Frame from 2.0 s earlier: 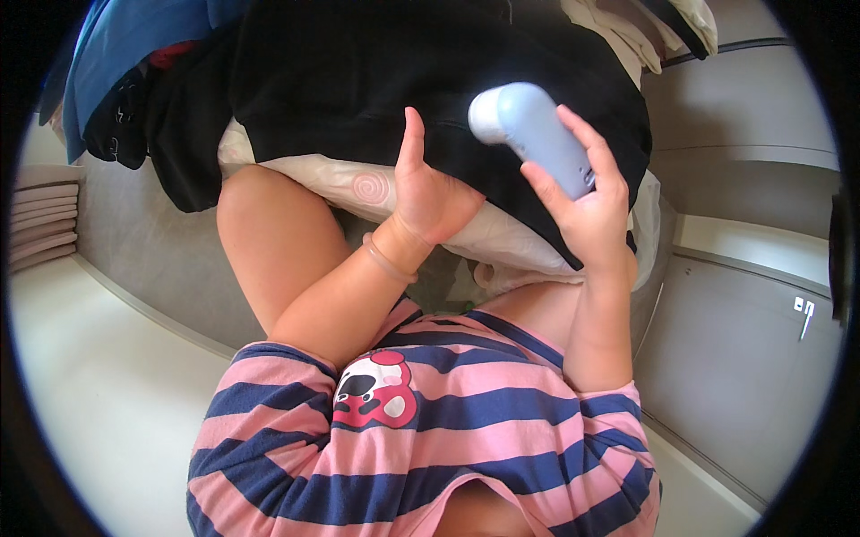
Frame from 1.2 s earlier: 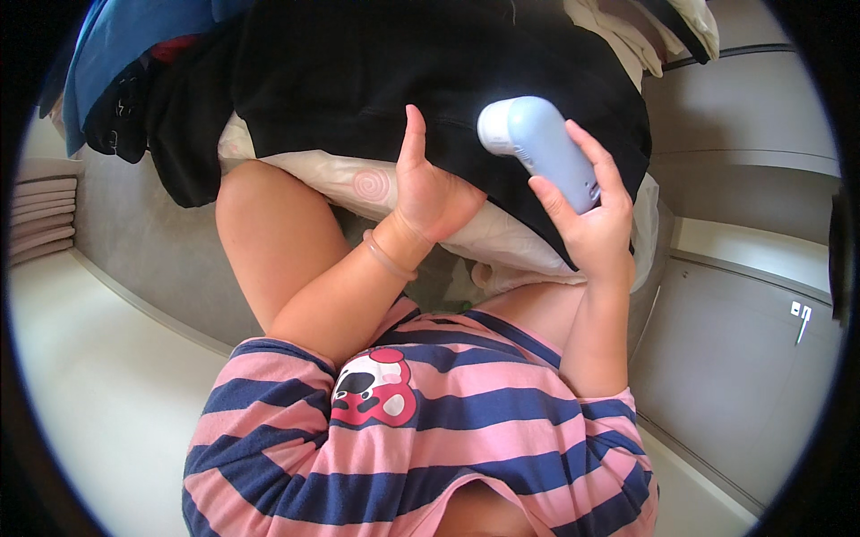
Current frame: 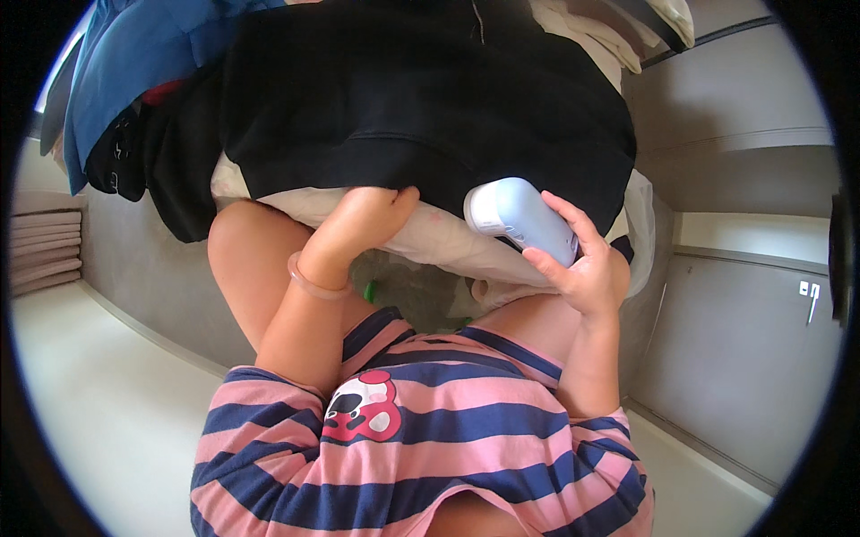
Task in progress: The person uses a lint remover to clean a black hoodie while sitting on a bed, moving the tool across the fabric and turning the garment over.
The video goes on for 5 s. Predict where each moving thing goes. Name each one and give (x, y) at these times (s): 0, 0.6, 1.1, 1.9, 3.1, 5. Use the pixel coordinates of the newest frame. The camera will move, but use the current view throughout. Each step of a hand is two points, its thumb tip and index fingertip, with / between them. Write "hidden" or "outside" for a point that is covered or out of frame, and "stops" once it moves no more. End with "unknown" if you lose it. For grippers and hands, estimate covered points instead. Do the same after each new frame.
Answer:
light blue lint remover: (524, 219) (547, 158) (488, 157) (463, 88) (363, 100) (350, 119)
black half-zip hoodie: (410, 105) (410, 107) (399, 100) (383, 97) (335, 105) (332, 86)
left hand: (407, 193)/(401, 191) (401, 129)/(427, 113) (404, 131)/(440, 111) (382, 100)/(417, 79) (250, 119)/(274, 87) (244, 138)/(268, 88)
right hand: (523, 255)/(545, 198) (544, 188)/(574, 146) (490, 200)/(514, 132) (463, 122)/(492, 65) (366, 139)/(391, 66) (364, 169)/(364, 85)

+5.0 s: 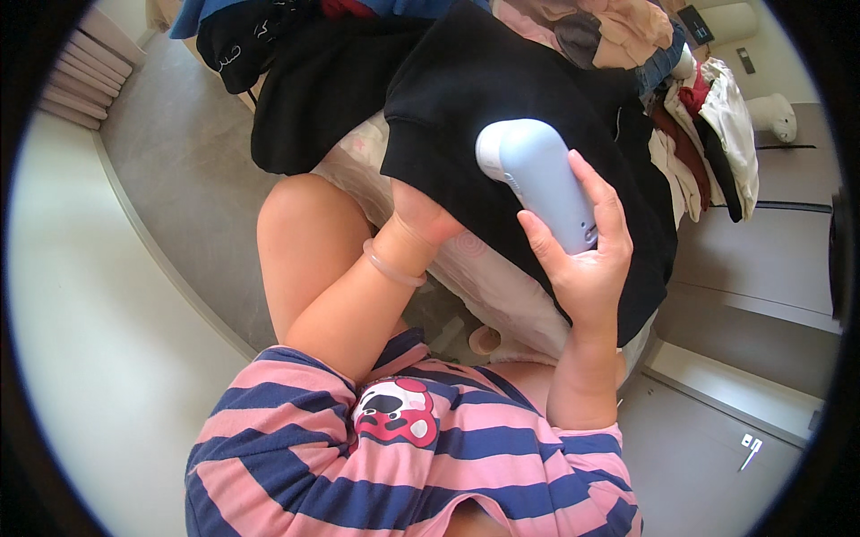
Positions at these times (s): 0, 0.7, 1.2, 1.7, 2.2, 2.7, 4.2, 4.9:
light blue lint remover: (540, 175) (506, 217) (555, 278) (579, 360) (590, 353) (608, 320) (502, 428) (643, 283)
black half-zip hoodie: (504, 121) (516, 142) (553, 177) (568, 205) (578, 207) (577, 201) (476, 229) (495, 242)
left hand: (419, 116)/(475, 92) (404, 139)/(460, 124) (398, 105)/(426, 84) (414, 125)/(435, 118) (303, 130)/(311, 121) (379, 103)/(371, 102) (167, 183)/(165, 177) (613, 199)/(618, 170)
right hand: (526, 218)/(570, 159) (499, 258)/(539, 193) (537, 305)/(576, 267) (561, 377)/(601, 350) (585, 372)/(588, 341) (611, 337)/(606, 309) (502, 459)/(492, 417) (626, 291)/(662, 274)

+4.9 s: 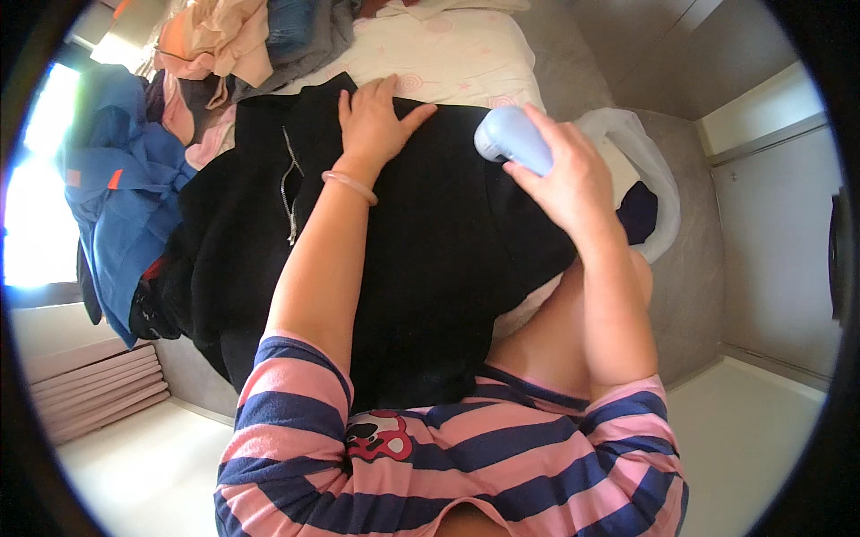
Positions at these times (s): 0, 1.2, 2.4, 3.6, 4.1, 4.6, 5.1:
light blue lint remover: (516, 141) (523, 154) (482, 211) (541, 183) (522, 151) (545, 115) (551, 124)
black half-zip hoodie: (390, 248) (401, 251) (403, 268) (410, 249) stops
left hand: (420, 108)/(393, 86) (383, 100)/(369, 101) (391, 95)/(374, 98) (386, 98)/(369, 101) stops
right hand: (511, 170)/(523, 108) (521, 192)/(526, 123) (507, 260)/(473, 192) (550, 226)/(538, 155) (528, 170)/(531, 111) (537, 137)/(552, 86) (542, 152)/(547, 96)

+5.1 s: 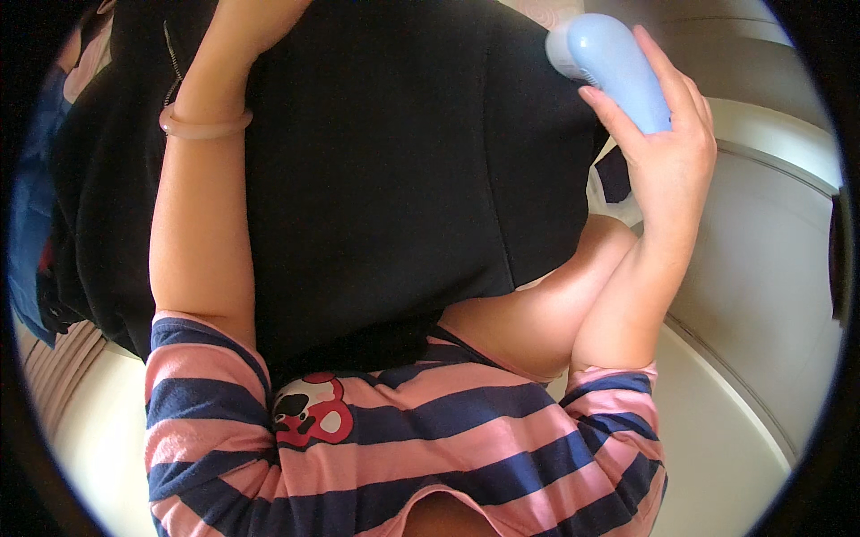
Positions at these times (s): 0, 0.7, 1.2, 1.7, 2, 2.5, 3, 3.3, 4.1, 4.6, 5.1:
light blue lint remover: (611, 67) (543, 80) (570, 54) (611, 150) (626, 142) (563, 105) (598, 64) (548, 78) (581, 35) (753, 194) (624, 120)
black half-zip hoodie: (347, 177) (344, 178) (348, 174) (348, 177) (351, 174) (349, 170) (309, 187) (255, 209) (232, 239) (299, 260) (253, 317)
left hand: outside outside outside outside outside outside outside (378, 4)/outside (252, 322)/(246, 301) (424, 387)/(436, 368) (209, 334)/(190, 320)
right hand: (583, 96)/(622, 31) (542, 109)/(575, 29) (542, 97)/(587, 21) (585, 202)/(635, 124) (590, 189)/(642, 116) (561, 135)/(606, 60) (579, 93)/(617, 38) (544, 109)/(573, 42) (580, 60)/(598, 44) (753, 209)/(751, 179) (612, 161)/(655, 114)

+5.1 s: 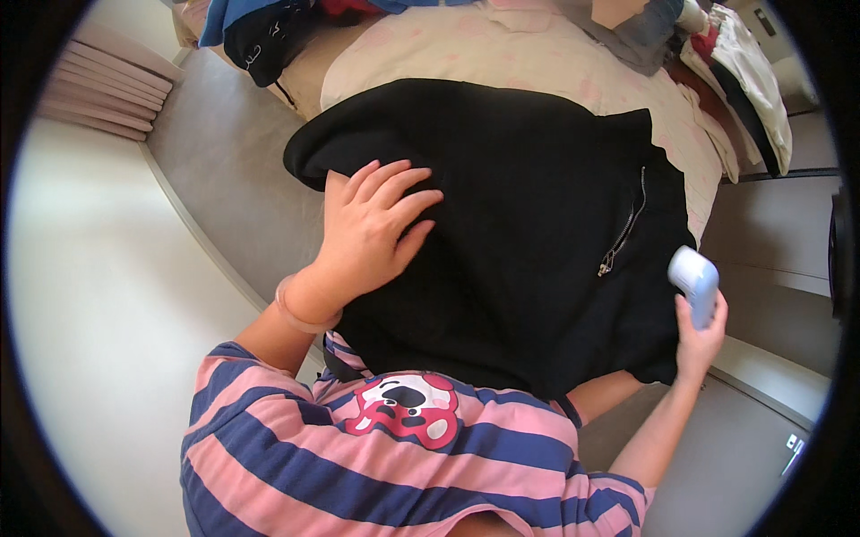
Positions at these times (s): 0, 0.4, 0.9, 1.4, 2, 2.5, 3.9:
light blue lint remover: (695, 282) (478, 171) (600, 236) (667, 287) (706, 329) hidden (660, 326)
black half-zip hoodie: (511, 242) (477, 247) (491, 246) (526, 239) (580, 267) hidden (580, 207)
left hand: (430, 222)/(439, 199) (411, 231)/(420, 209) (399, 205)/(406, 193) (497, 126)/(494, 85) (520, 66)/(504, 54) unknown
right hand: (682, 299)/(708, 286) (492, 195)/(500, 136) (595, 264)/(617, 219) (660, 302)/(668, 279) (696, 368)/(715, 333) unknown

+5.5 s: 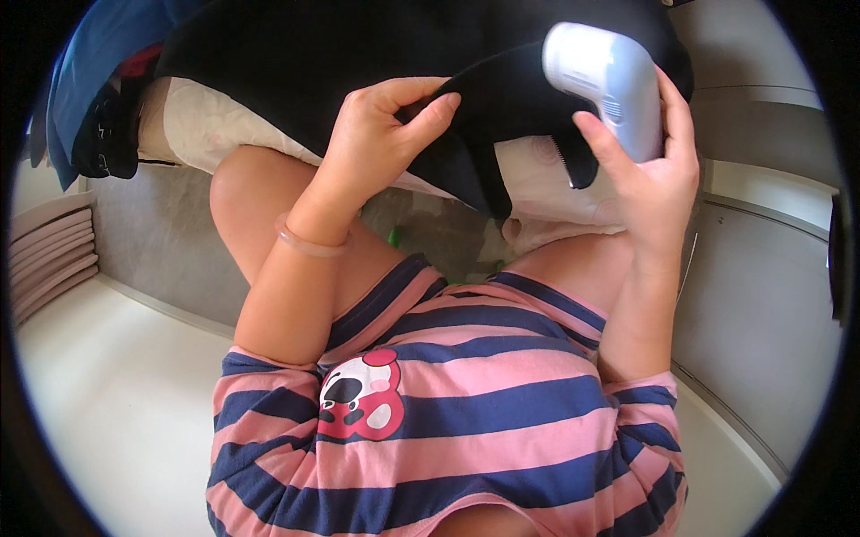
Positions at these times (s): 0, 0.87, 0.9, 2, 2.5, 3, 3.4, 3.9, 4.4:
light blue lint remover: (611, 85) (524, 62) (533, 57) (521, 82) (551, 79) (536, 73) (567, 73) (523, 71) (505, 97)
black half-zip hoodie: (430, 60) (393, 68) (392, 68) (384, 61) (404, 59) (406, 60) (403, 58) outside outside
left hand: (453, 104)/(445, 90) (451, 105)/(452, 88) (452, 105)/(453, 89) (448, 106)/(460, 84) (438, 96)/(459, 71) (426, 103)/(459, 68) (423, 115)/(463, 58) (391, 34)/(468, 51) (361, 34)/(475, 55)
right hand: (578, 116)/(634, 67) (505, 100)/(550, 17) (506, 99)/(552, 17) (511, 114)/(544, 20) (525, 111)/(587, 42) (511, 109)/(566, 37) (541, 99)/(595, 45) (502, 109)/(555, 34) (498, 133)/(542, 49)

